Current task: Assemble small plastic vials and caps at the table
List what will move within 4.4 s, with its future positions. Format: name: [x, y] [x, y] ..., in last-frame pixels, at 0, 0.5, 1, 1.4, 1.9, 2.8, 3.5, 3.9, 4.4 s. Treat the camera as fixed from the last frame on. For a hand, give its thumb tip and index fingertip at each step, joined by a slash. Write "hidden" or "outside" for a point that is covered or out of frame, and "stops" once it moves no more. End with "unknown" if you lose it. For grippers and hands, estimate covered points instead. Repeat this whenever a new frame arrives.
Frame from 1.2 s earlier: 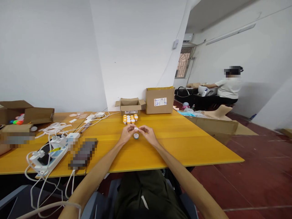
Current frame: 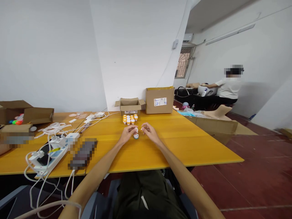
right hand: [141, 128]/[141, 128] [138, 130]/[140, 131] [139, 129]/[139, 131] [136, 133]/[138, 134] [136, 133]/[136, 134] [136, 134]/[136, 136] [137, 131]/[138, 133] [139, 129]/[139, 131] [139, 129]/[140, 131]

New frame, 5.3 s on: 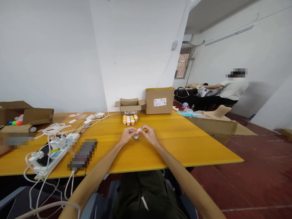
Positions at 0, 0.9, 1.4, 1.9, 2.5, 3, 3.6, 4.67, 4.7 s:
right hand: [139, 130]/[141, 132] [138, 130]/[138, 131] [138, 131]/[138, 132] [139, 129]/[139, 130] [138, 130]/[138, 132] [137, 132]/[137, 131] [137, 132]/[136, 132] [139, 131]/[134, 127] [139, 131]/[134, 127]

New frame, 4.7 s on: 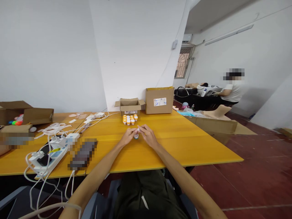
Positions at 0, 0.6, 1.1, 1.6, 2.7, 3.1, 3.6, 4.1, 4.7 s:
right hand: [139, 131]/[134, 126] [138, 132]/[135, 126] [138, 129]/[137, 133] [139, 128]/[141, 135] [139, 128]/[138, 133] [139, 127]/[138, 131] stops

